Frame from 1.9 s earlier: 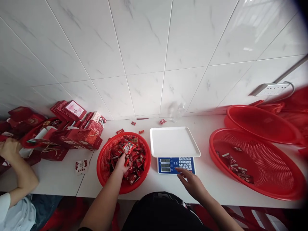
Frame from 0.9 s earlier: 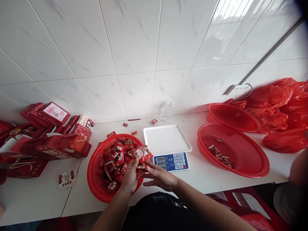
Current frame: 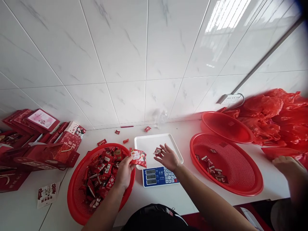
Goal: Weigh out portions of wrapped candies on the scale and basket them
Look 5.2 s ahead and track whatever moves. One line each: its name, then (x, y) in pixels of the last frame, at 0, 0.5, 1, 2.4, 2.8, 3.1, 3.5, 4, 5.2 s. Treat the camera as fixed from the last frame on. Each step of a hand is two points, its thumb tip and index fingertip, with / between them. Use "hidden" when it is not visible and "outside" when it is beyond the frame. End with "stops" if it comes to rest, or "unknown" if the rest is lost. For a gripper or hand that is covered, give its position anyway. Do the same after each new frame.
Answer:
red and white snack packet: (139, 158) (137, 187) (161, 186) (171, 189) (178, 192) (174, 176) (173, 192) (166, 189) hidden
red packet with yellow lettering: hidden hidden hidden (158, 174) (165, 175) (162, 159) (160, 155) stops
small bunch of red wrapped candies: (158, 153) (155, 147) stops
left hand: (133, 156)/(135, 156) (132, 178)/(133, 179) (128, 179)/(126, 167) (136, 169)/(135, 167) (145, 157)/(143, 150) (143, 167)/(142, 164) (146, 160)/(145, 156) (152, 171)/(154, 172) (126, 171)/(124, 168)
right hand: (164, 145)/(160, 146) (156, 167)/(151, 165) (163, 181)/(160, 181) (165, 172)/(164, 177) (172, 175)/(172, 181) (170, 162)/(167, 166) (168, 176)/(166, 180) (166, 174)/(162, 179) (166, 193)/(162, 182)

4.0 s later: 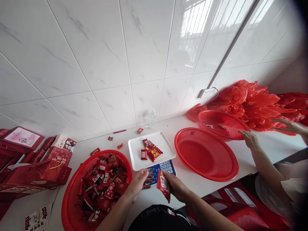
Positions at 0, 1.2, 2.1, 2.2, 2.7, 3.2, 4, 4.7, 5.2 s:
red packet with yellow lettering: (154, 153) (154, 153) (155, 151) (155, 151) (155, 149) (186, 137) (204, 159) stops
small bunch of red wrapped candies: (147, 144) (147, 144) (147, 144) (147, 144) (146, 145) (186, 135) (189, 149) stops
left hand: (147, 170)/(150, 170) (123, 176)/(121, 174) (118, 184)/(117, 182) (119, 183)/(118, 183) (124, 182)/(124, 180) (125, 179)/(124, 178) (123, 178)/(120, 173) (125, 174)/(123, 176) (114, 172)/(114, 171)
right hand: (161, 171)/(159, 176) (164, 189)/(160, 179) (141, 152)/(144, 143) (141, 153)/(142, 145) (144, 150)/(145, 149) (180, 140)/(181, 139) (153, 182)/(147, 178) (154, 184)/(149, 182) (153, 183)/(148, 181)

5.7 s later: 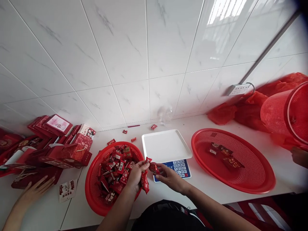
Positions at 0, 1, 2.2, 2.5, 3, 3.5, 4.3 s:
bunch of red candy packets: (145, 176) (154, 163) (160, 147) stops
oblong red wrapped candy: hidden hidden hidden hidden hidden (125, 162) (166, 158)
left hand: (150, 163)/(150, 162) (152, 149)/(152, 148) (137, 173)/(135, 164) (134, 171)/(134, 168) (138, 172)/(137, 163) (124, 170)/(128, 166) (160, 155)/(158, 151)
right hand: (155, 176)/(153, 166) (171, 154)/(171, 150) (166, 173)/(164, 169) (166, 175)/(164, 172) (167, 179)/(165, 175) (166, 178)/(164, 175) (168, 155)/(169, 155)

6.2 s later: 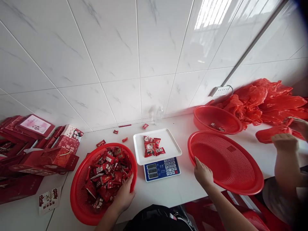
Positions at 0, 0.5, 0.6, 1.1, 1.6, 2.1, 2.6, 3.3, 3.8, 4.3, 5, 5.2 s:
red plastic mesh basket: (224, 162) (220, 157) stops
bunch of red candy packets: (152, 147) (152, 147) (152, 147) (149, 144) (166, 132) (211, 156) stops
oblong red wrapped candy: (160, 151) (160, 151) (160, 151) (160, 151) (160, 151) (160, 151) (174, 152) (193, 153) (199, 151) stops
square dark red wrapped candy: (147, 139) (147, 139) (147, 139) (147, 139) (147, 139) (147, 139) (146, 140) (176, 139) (200, 138) stops
red and gold candy packet: hidden hidden hidden hidden hidden hidden hidden hidden hidden (119, 159) (158, 147) (158, 147)
left hand: (133, 191)/(133, 173) (133, 198)/(132, 180) (137, 193)/(131, 178) (136, 197)/(129, 190) (138, 183)/(136, 176) (122, 172)/(119, 163) (117, 178)/(115, 169) (126, 171)/(119, 161) (127, 162)/(119, 151) (113, 158)/(116, 157) (123, 178)/(121, 169) (127, 181)/(124, 172)
right hand: (197, 165)/(194, 157) (164, 155)/(164, 144) (155, 159)/(154, 145) (149, 152)/(146, 144) (164, 134)/(164, 129) (180, 149)/(180, 142) (147, 146)/(144, 140) (194, 151)/(198, 144) (159, 160)/(156, 154) (155, 166)/(153, 162) (156, 160)/(154, 159) (154, 165)/(152, 164)

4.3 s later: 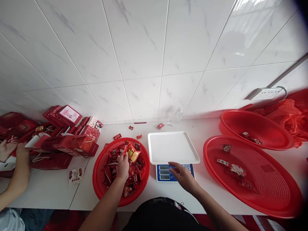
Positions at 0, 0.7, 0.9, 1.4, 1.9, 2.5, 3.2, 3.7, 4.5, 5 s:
red and gold candy packet: (133, 154) (173, 148) stops
handful of red and white wrapped candies: hidden hidden hidden hidden (119, 157) (150, 165) (154, 160) (160, 148) (163, 145) (163, 145)
oblong red candy with white label: hidden hidden hidden hidden hidden (153, 177) (157, 165) (174, 159) (172, 157) (171, 158)
left hand: (128, 152)/(130, 152) (136, 172)/(134, 163) (139, 176)/(136, 167) (133, 172)/(135, 164) (124, 156)/(119, 150) (155, 167)/(153, 158) (158, 162)/(154, 153) (162, 146)/(160, 147) (148, 151)/(149, 151) (134, 173)/(133, 165)
right hand: (169, 169)/(167, 163) (171, 163)/(168, 161) (168, 167)/(165, 165) (171, 168)/(167, 166) (168, 169)/(165, 168) (159, 171)/(158, 170) (169, 162)/(168, 158) (174, 161)/(175, 155) (175, 160)/(174, 155) (170, 169)/(168, 166)

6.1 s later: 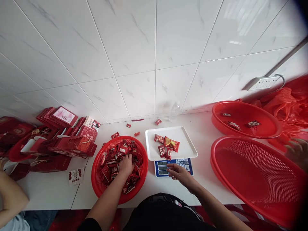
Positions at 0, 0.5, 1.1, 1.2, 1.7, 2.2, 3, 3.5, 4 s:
red plastic mesh basket: (262, 178) (262, 178) (262, 178) (262, 178) (262, 178) (251, 170) (240, 163) stops
red and gold candy packet: (171, 144) (171, 144) (171, 144) (171, 144) (171, 144) (171, 144) (171, 144) (175, 142) (179, 140)
handful of red and white wrapped candies: (160, 142) (160, 142) (160, 142) (160, 142) (160, 142) (160, 142) (160, 142) (159, 138) (166, 131)
small orange-red wrapped candy: hidden hidden (155, 167) (161, 157) (162, 153) (162, 153) hidden hidden hidden
left hand: (132, 163)/(131, 157) (135, 169)/(136, 169) (154, 160)/(153, 164) (157, 161)/(157, 164) (141, 164)/(140, 165) (146, 173)/(143, 166) (145, 180)/(144, 173) stops
right hand: (168, 169)/(166, 166) (167, 169)/(165, 167) (157, 167)/(155, 166) (159, 162)/(158, 162) (190, 157)/(189, 149) (206, 161)/(205, 153) (157, 148)/(156, 139) (159, 141)/(159, 135) (167, 132)/(166, 127)

